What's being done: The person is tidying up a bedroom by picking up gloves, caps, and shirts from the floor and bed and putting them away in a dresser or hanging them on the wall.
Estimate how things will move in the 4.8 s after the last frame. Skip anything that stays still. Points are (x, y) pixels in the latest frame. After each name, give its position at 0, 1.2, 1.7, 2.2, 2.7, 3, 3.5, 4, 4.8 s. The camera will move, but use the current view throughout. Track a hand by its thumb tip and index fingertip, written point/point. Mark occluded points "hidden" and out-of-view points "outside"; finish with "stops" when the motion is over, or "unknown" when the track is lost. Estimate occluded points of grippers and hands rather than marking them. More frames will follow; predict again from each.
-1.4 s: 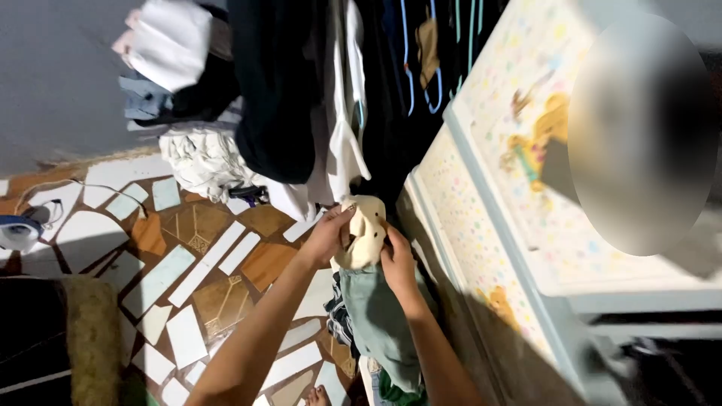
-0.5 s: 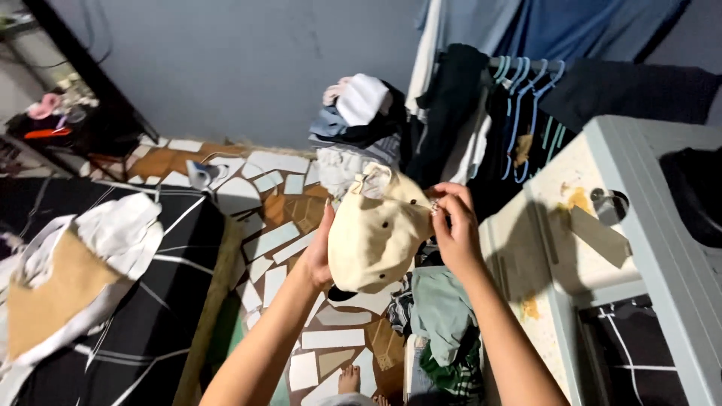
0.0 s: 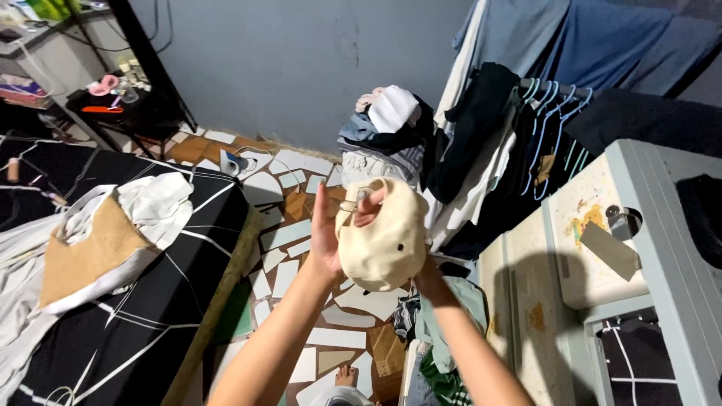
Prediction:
cream Nebraska cap with black brim: (381, 235) (275, 249) (116, 166) outside outside outside outside hidden hidden
left hand: (318, 184)/(385, 188) (222, 296)/(253, 266) outside/(95, 369) outside outside outside unknown
right hand: (417, 224)/(413, 212) (343, 231)/(327, 232) (121, 253)/(138, 234) outside outside outside unknown

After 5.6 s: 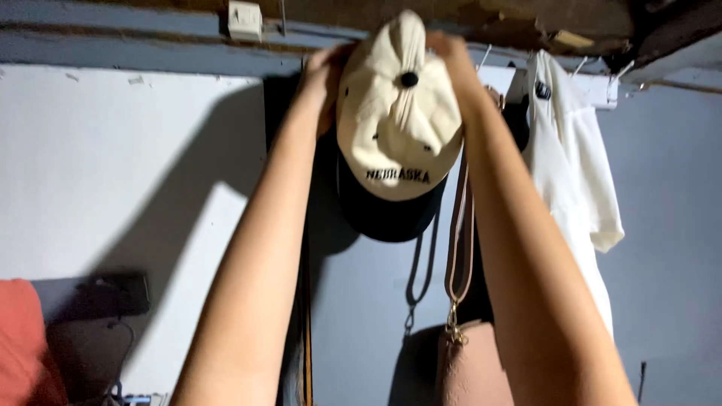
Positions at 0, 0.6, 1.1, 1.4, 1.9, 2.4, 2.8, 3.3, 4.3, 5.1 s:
cream Nebraska cap with black brim: (397, 130) (395, 166) (388, 168) (388, 163) (390, 162) (387, 160) (390, 170) (371, 132) (362, 128) (361, 118)
left hand: (353, 57)/(365, 48) (378, 114)/(390, 113) (366, 141)/(379, 141) (353, 117)/(363, 118) (378, 158)/(387, 155) (368, 108)/(372, 107) (361, 146)/(368, 143) (331, 115)/(329, 115) (328, 164)/(316, 174) (333, 152)/(315, 159)
right hand: (419, 47)/(404, 43) (399, 103)/(386, 108) (394, 123)/(391, 116) (395, 108)/(389, 101) (395, 105)/(390, 102) (391, 103)/(389, 92) (400, 107)/(390, 107) (408, 103)/(397, 97) (397, 148)/(396, 156) (395, 148)/(408, 145)

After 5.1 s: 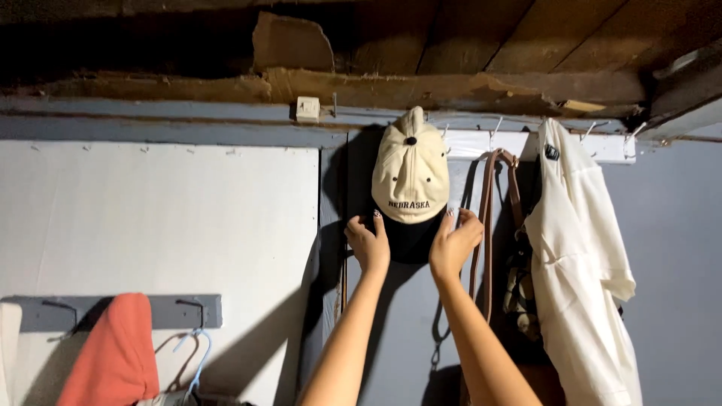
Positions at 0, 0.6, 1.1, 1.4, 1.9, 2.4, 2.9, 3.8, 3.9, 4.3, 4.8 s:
cream Nebraska cap with black brim: (410, 185) (422, 210) (427, 176) (427, 176) hidden hidden hidden hidden hidden hidden hidden
left hand: (381, 215)/(363, 220) (415, 219)/(392, 193) (414, 244)/(385, 216) (422, 329)/(400, 287) outside outside unknown
right hand: (445, 215)/(460, 211) (425, 228)/(453, 196) (429, 248)/(454, 213) (435, 328)/(449, 284) outside outside unknown

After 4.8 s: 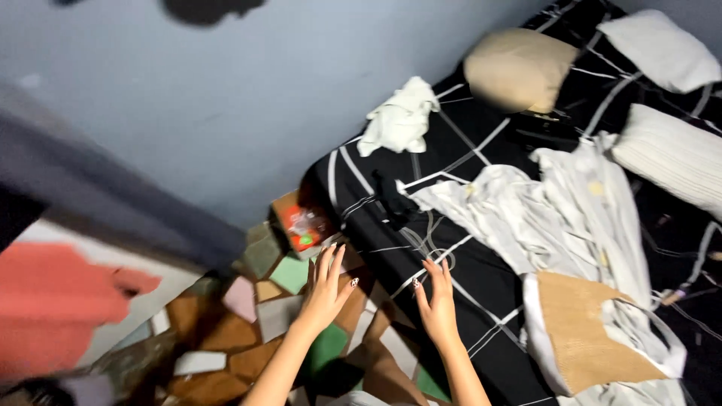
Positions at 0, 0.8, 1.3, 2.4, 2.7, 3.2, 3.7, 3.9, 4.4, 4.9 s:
small black garment: (394, 196) (394, 196) (428, 212) (545, 271) (530, 304) (594, 360) (584, 335) (570, 330) (575, 378) outside
left hand: (353, 281)/(340, 246) (420, 214)/(428, 209) (432, 200)/(440, 195) (559, 233)/(567, 223) (549, 255)/(568, 261) (601, 322)/(597, 330) (619, 302)/(643, 300) (619, 303)/(630, 306) (582, 354)/(644, 355) outside
right hand: (415, 284)/(423, 262) (419, 222)/(426, 207) (436, 207)/(442, 200) (596, 271)/(609, 275) (616, 314)/(632, 307) (720, 401)/outside (609, 361)/(664, 365) (598, 361)/(616, 360) (600, 396)/(636, 400) outside

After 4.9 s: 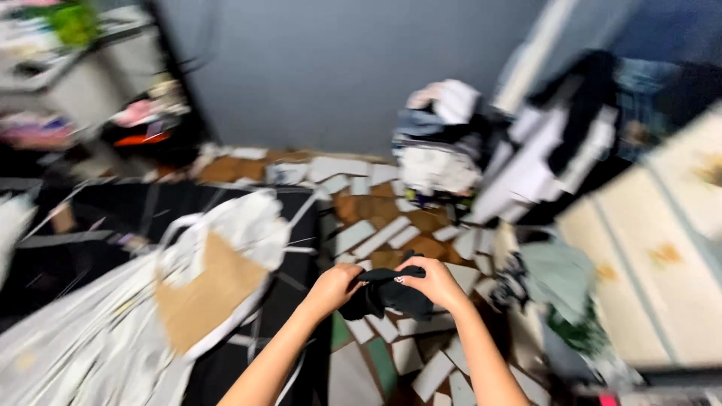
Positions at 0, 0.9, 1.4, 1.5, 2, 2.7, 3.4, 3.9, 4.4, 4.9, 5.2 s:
small black garment: (387, 292) (573, 272) (618, 238) (630, 236) outside outside (700, 180) (690, 175) outside hidden hidden
cream plastic drawer with cartoon print: (694, 169) (694, 169) (694, 169) (694, 169) (694, 169) (708, 204) (630, 204) (668, 189) (676, 192) outside outside
left hand: (360, 285)/(360, 277) (552, 230)/(554, 239) (650, 206)/(647, 206) (683, 222)/(680, 221) outside (689, 208)/(703, 225) (618, 205)/(616, 218) (671, 194)/(649, 176) (687, 188)/(668, 169) outside outside
right hand: (399, 282)/(399, 271) (620, 268)/(626, 270) (653, 253)/(662, 242) (662, 251)/(675, 233) outside outside outside (672, 200)/(656, 178) (719, 179)/(712, 170) outside outside

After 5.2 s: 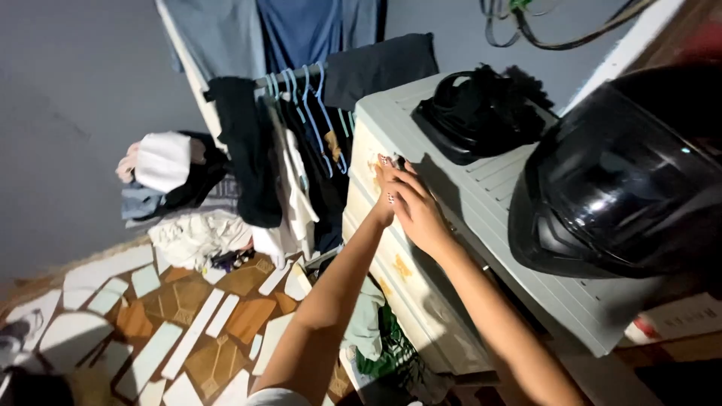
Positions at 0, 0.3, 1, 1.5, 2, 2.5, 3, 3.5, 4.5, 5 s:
small white cloth: (162, 161) (162, 161) (162, 161) (162, 161) (162, 161) (162, 161) (157, 142) (58, 140) (43, 316) outside
left hand: (410, 178)/(396, 160) (302, 200)/(296, 181) (130, 287)/(122, 270) (150, 230)/(143, 221) (157, 203)/(157, 204) (175, 188)/(162, 191) (155, 161)/(141, 157) (88, 194)/(63, 174) (70, 364)/(39, 375) outside
right hand: (394, 198)/(389, 186) (321, 215)/(313, 204) (207, 245)/(196, 236) (203, 183)/(193, 173) (160, 167)/(152, 161) (173, 166)/(165, 158) (154, 141)/(130, 126) (84, 131)/(79, 128) (27, 257)/(32, 250) outside

